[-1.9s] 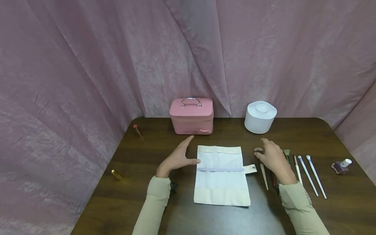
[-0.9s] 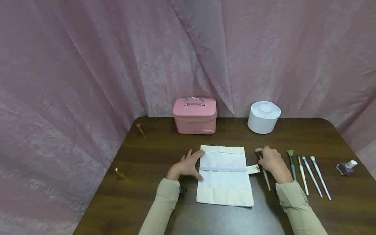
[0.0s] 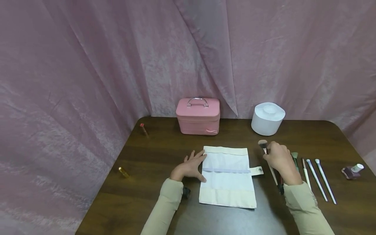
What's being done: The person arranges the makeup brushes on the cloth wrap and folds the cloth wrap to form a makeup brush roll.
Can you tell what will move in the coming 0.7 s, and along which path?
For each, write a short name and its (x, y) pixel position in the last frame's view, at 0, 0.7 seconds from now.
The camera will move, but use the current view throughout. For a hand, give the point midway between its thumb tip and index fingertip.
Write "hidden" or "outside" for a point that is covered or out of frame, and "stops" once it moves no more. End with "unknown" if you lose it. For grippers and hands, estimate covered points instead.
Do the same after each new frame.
beige-handled powder brush: (270, 163) (259, 148)
right hand: (263, 154) (257, 137)

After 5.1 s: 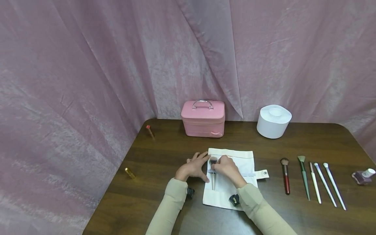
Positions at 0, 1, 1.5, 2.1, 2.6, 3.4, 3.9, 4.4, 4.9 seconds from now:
red-handled makeup brush: (286, 176) (286, 176) (286, 176) (286, 176) (286, 176) (286, 176) (286, 175) (286, 175) (284, 164)
right hand: (214, 168) (213, 171) (215, 166) (233, 154) (253, 153) (282, 164) (285, 172) (283, 171) (279, 158)

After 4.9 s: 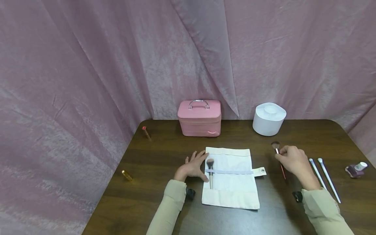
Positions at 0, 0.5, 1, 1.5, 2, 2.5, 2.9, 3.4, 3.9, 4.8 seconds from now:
red-handled makeup brush: (280, 161) (271, 153) (259, 149) (246, 147) (237, 146) (229, 147) (225, 152) (221, 158) (221, 162) (221, 165)
right hand: (276, 155) (268, 147) (256, 143) (245, 141) (237, 141) (228, 143) (225, 147) (220, 152) (219, 156) (219, 160)

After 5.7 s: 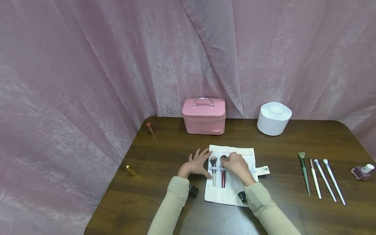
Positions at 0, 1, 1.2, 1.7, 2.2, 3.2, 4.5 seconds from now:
green-handled makeup brush: (305, 173) (305, 173) (305, 173) (305, 173) (305, 173) (305, 175) (292, 166)
right hand: (225, 164) (227, 160) (230, 155) (248, 148) (271, 150) (298, 162) (287, 157)

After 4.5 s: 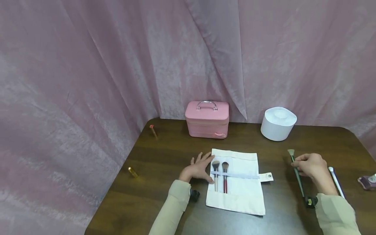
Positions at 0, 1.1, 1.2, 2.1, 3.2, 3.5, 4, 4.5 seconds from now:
green-handled makeup brush: (297, 173) (273, 153) (271, 150) (245, 147) (236, 165) (235, 166) (236, 168) (236, 173)
right hand: (291, 163) (272, 143) (270, 141) (246, 139) (233, 155) (232, 156) (233, 158) (233, 163)

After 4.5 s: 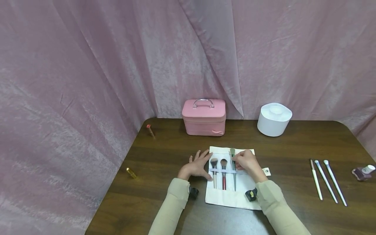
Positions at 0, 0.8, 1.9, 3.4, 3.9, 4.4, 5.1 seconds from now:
slim cream-handled makeup brush: (316, 179) (316, 179) (316, 179) (316, 180) (312, 177) (308, 175) (282, 156)
right hand: (231, 160) (232, 166) (242, 155) (310, 164) unknown

